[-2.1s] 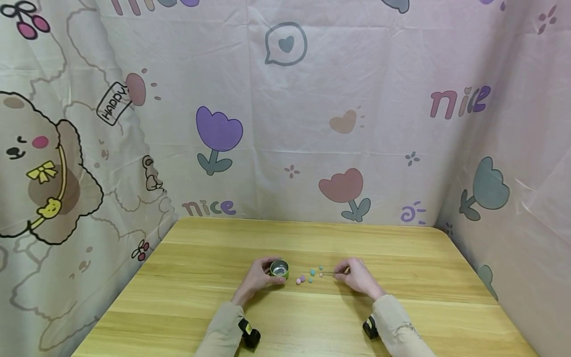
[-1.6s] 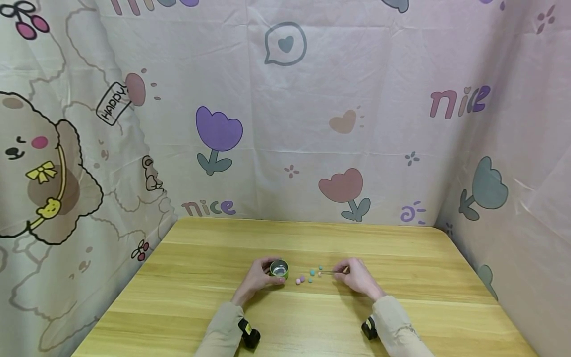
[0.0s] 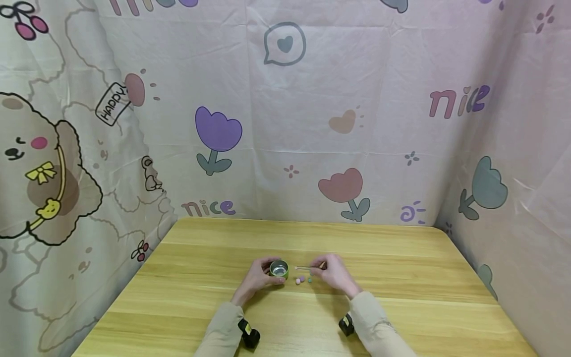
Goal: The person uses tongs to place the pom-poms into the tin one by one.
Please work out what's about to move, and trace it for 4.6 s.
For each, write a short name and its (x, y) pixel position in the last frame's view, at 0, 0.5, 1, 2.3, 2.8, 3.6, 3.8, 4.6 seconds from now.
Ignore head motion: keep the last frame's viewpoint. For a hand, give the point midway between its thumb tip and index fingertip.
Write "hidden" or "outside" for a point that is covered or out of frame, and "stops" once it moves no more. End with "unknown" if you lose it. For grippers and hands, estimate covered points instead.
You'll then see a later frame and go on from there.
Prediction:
thin gold tongs: (310, 268) (304, 266) (299, 265) (300, 266) (303, 267) (311, 269) (316, 268) (331, 263)
right hand: (305, 273) (298, 271) (293, 270) (293, 271) (297, 273) (306, 274) (310, 274) (326, 271)

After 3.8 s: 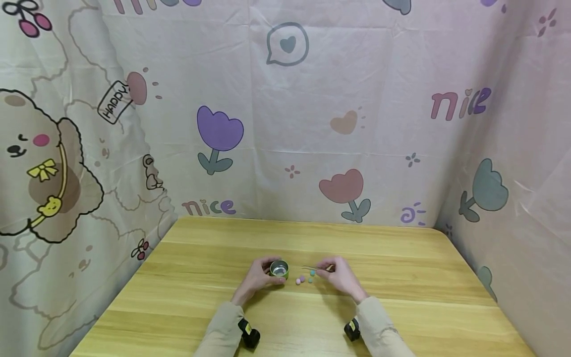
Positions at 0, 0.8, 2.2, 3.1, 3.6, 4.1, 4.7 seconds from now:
thin gold tongs: (317, 269) (332, 264) stops
right hand: (310, 274) (326, 271) stops

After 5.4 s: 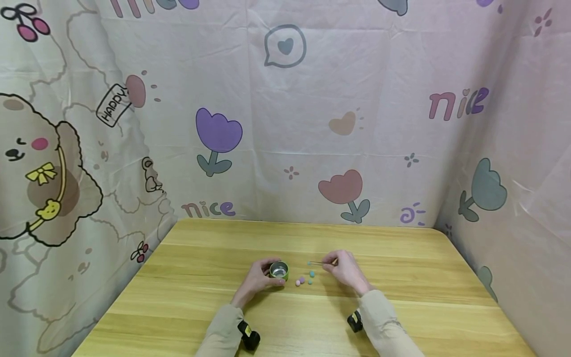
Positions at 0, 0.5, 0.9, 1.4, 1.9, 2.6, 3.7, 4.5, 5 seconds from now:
thin gold tongs: (323, 263) (311, 261) (303, 262) (298, 264) (297, 265) (299, 266) (309, 268) (323, 270) (326, 271)
small teal pom-pom: (310, 263) (298, 262) (290, 263) (285, 266) hidden hidden hidden hidden hidden
right hand: (318, 269) (306, 268) (297, 268) (292, 270) (291, 271) (292, 272) (303, 274) (316, 276) (321, 277)

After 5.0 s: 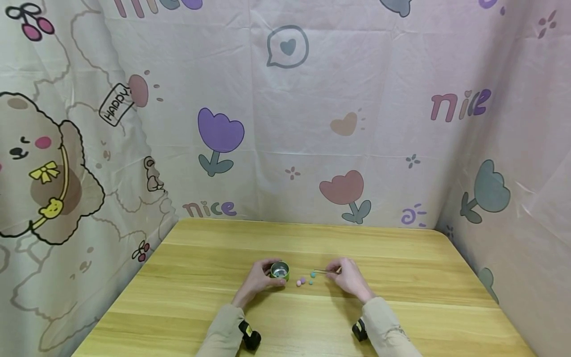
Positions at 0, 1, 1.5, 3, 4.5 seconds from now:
thin gold tongs: (327, 272) (326, 273) (325, 273) (321, 268) (301, 264)
large teal pom-pom: (313, 275) (313, 275) (312, 275) (308, 269) (288, 267)
right hand: (322, 277) (322, 279) (321, 279) (317, 273) (296, 269)

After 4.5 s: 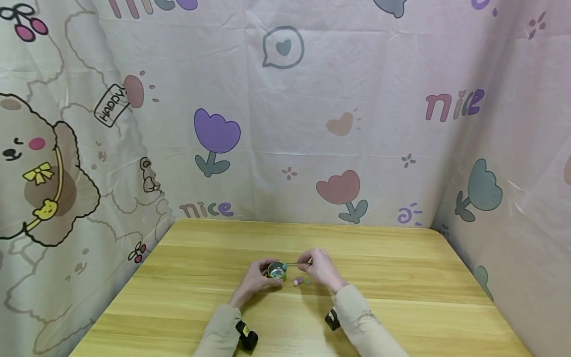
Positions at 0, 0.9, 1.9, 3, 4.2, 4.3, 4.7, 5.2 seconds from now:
thin gold tongs: (298, 264) (295, 266) (300, 268) (317, 273) (321, 277) stops
right hand: (293, 269) (290, 270) (294, 274) (311, 279) (316, 283) stops

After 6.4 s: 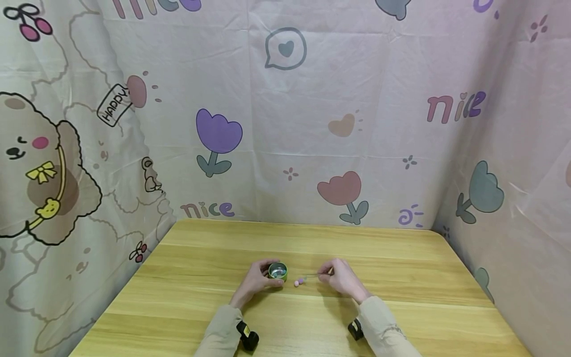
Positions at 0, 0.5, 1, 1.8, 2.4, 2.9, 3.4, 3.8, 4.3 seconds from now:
thin gold tongs: (319, 275) (311, 268) (303, 264) (296, 265) (294, 267) (294, 267) (297, 267) (300, 269) (305, 271)
small teal pom-pom: (305, 278) (297, 271) (289, 267) (283, 269) hidden hidden hidden hidden hidden
right hand: (314, 281) (306, 274) (296, 269) (288, 270) (288, 273) (288, 272) (290, 272) (293, 274) (298, 276)

